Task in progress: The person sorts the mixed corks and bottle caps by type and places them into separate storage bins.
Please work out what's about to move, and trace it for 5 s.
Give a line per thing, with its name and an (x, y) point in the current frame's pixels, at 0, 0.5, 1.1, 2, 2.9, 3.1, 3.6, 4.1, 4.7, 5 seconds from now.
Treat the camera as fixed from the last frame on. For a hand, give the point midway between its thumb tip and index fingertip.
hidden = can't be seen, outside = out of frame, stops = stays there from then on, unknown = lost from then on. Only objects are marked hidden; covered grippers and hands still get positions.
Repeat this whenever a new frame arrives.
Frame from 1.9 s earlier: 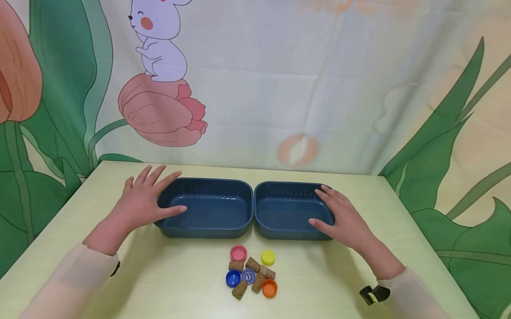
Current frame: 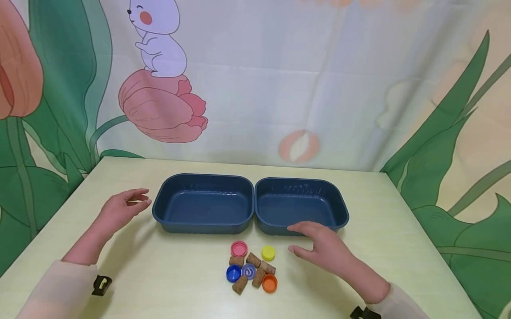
yellow bottle cap: (268, 253) (268, 253) (268, 253) (269, 253) (269, 252) (270, 252) (276, 247) (283, 243) (289, 235) (293, 230)
left hand: (157, 192) (159, 196) (162, 200) (166, 202) stops
right hand: (280, 230) (274, 233) (268, 237) (262, 241) (263, 240) (263, 240) (269, 237) (274, 234) (281, 226) (284, 222)

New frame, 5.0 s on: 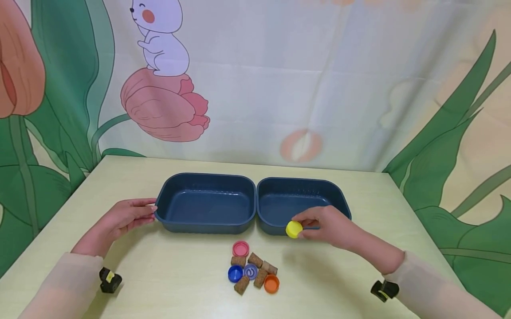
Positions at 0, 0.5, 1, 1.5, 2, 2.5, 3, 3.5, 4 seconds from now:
yellow bottle cap: (294, 229) (297, 223) (300, 212) (303, 196) (303, 183) (303, 169) (300, 166) (298, 169) (297, 173)
right hand: (285, 221) (288, 216) (291, 207) (294, 193) (295, 180) (293, 168) (291, 165) (290, 167) (288, 169)

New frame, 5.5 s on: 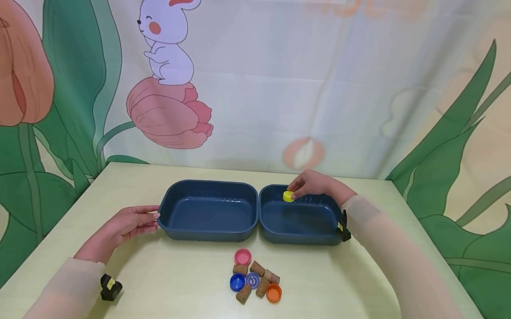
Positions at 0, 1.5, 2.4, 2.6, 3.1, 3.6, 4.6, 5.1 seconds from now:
yellow bottle cap: (288, 196) (289, 202) (288, 210) stops
right hand: (280, 190) (280, 195) (279, 202) (279, 203) (280, 205) (280, 206) (282, 203) (289, 191)

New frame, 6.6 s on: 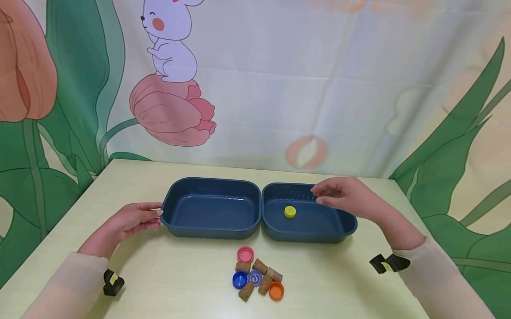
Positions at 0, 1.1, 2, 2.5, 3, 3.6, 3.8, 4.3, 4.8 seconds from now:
light brown cork: (275, 275) (275, 275) (275, 275) (274, 274) (274, 274) (277, 271) (280, 267) (287, 249) (287, 219)
right hand: (303, 194) (281, 240) (268, 259) (266, 262) (267, 263) (270, 259) (273, 255) (279, 238) (281, 211)

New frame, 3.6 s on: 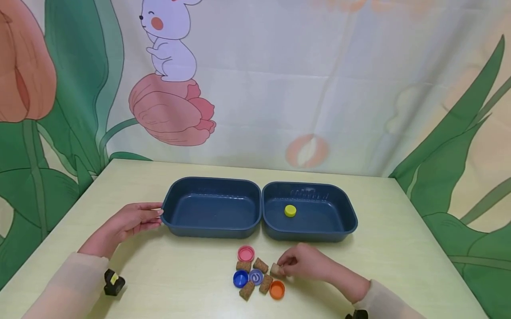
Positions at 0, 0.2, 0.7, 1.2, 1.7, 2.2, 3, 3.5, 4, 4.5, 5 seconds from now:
light brown cork: (278, 270) (280, 266) (287, 248) (287, 218) (284, 199) (282, 180) (265, 160) (251, 155) (235, 156) (218, 165) (210, 182)
right hand: (270, 258) (273, 254) (279, 237) (281, 210) (279, 194) (276, 177) (261, 159) (249, 155) (234, 156) (219, 164) (211, 178)

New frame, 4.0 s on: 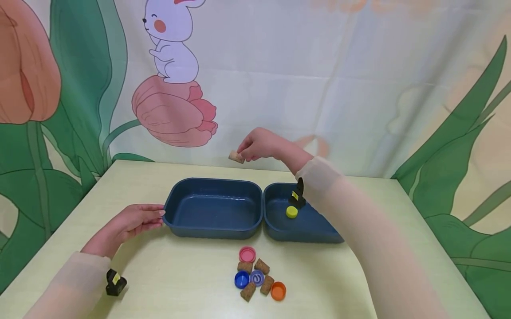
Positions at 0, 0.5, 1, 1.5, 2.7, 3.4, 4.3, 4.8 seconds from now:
light brown cork: (236, 157) (220, 166) (211, 183) (208, 192) (210, 213) (212, 215) stops
right hand: (236, 157) (220, 165) (212, 179) (209, 188) (211, 204) (212, 207) (214, 197) (221, 185)

